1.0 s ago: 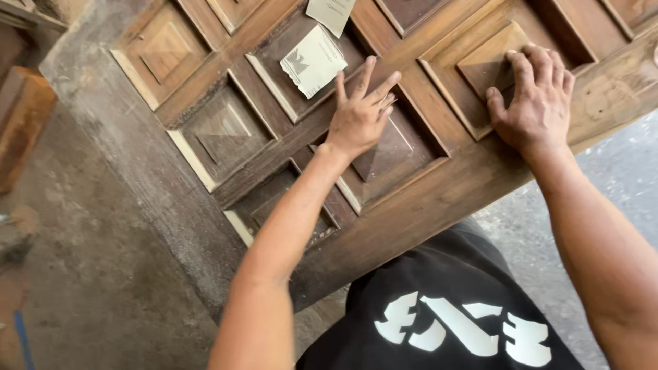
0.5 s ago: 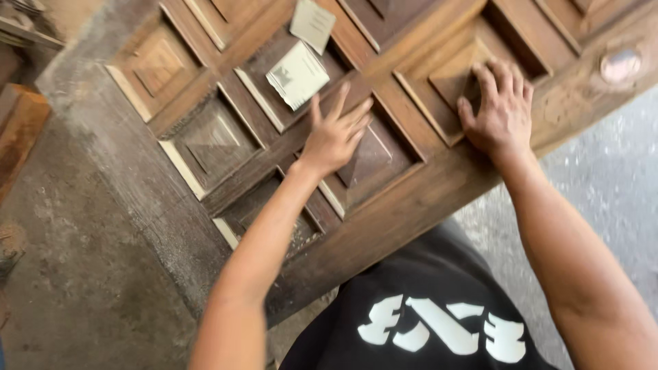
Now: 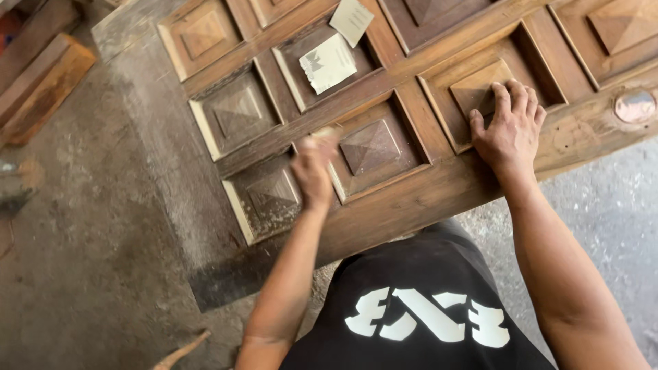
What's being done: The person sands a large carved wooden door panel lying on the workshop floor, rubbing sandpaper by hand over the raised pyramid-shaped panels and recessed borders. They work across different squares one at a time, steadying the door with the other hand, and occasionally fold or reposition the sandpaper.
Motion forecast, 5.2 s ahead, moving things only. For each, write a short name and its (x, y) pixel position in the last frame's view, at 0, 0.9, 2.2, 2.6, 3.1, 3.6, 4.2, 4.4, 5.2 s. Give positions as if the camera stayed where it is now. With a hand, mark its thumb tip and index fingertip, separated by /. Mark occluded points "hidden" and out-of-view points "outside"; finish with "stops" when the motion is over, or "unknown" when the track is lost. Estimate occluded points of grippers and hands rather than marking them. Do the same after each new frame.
small folded piece of sandpaper: (323, 137) (392, 227) (384, 127) (367, 125) (340, 136) (332, 141) (372, 120) (329, 136) (324, 143)
left hand: (309, 138)/(326, 140) (391, 233)/(385, 229) (359, 174)/(332, 175) (327, 183)/(290, 197) (313, 183)/(283, 202) stops
right hand: (473, 115)/(498, 89) (406, 219)/(385, 196) (382, 141)/(369, 137) (359, 135)/(349, 135) (349, 139)/(338, 137) (353, 141)/(349, 137) (360, 130)/(352, 125) (354, 135)/(343, 132) (345, 144)/(338, 139)

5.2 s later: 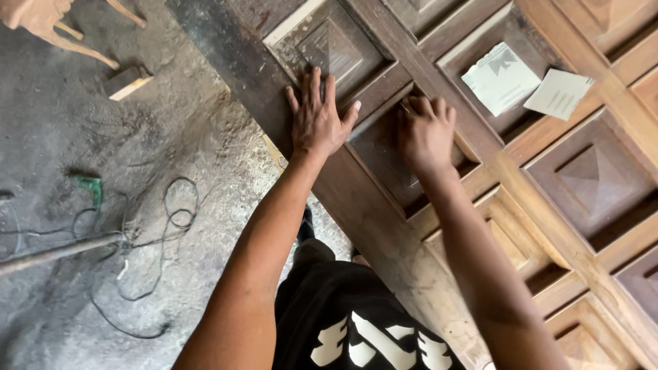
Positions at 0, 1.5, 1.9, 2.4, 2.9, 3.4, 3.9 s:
small folded piece of sandpaper: (407, 107) (405, 107) (401, 105) (380, 171) hidden hidden hidden
left hand: (357, 105)/(328, 76) (364, 112)/(360, 76) (349, 88)/(323, 59) (357, 86)/(328, 55) (382, 113)/(374, 80) (387, 111)/(378, 76) (396, 108)/(388, 67)
right hand: (411, 131)/(414, 121) (410, 131)/(411, 118) (405, 128)/(405, 114) (391, 164)/(393, 156) (418, 189)/(418, 191) (428, 183)/(441, 179) (430, 183)/(437, 180)

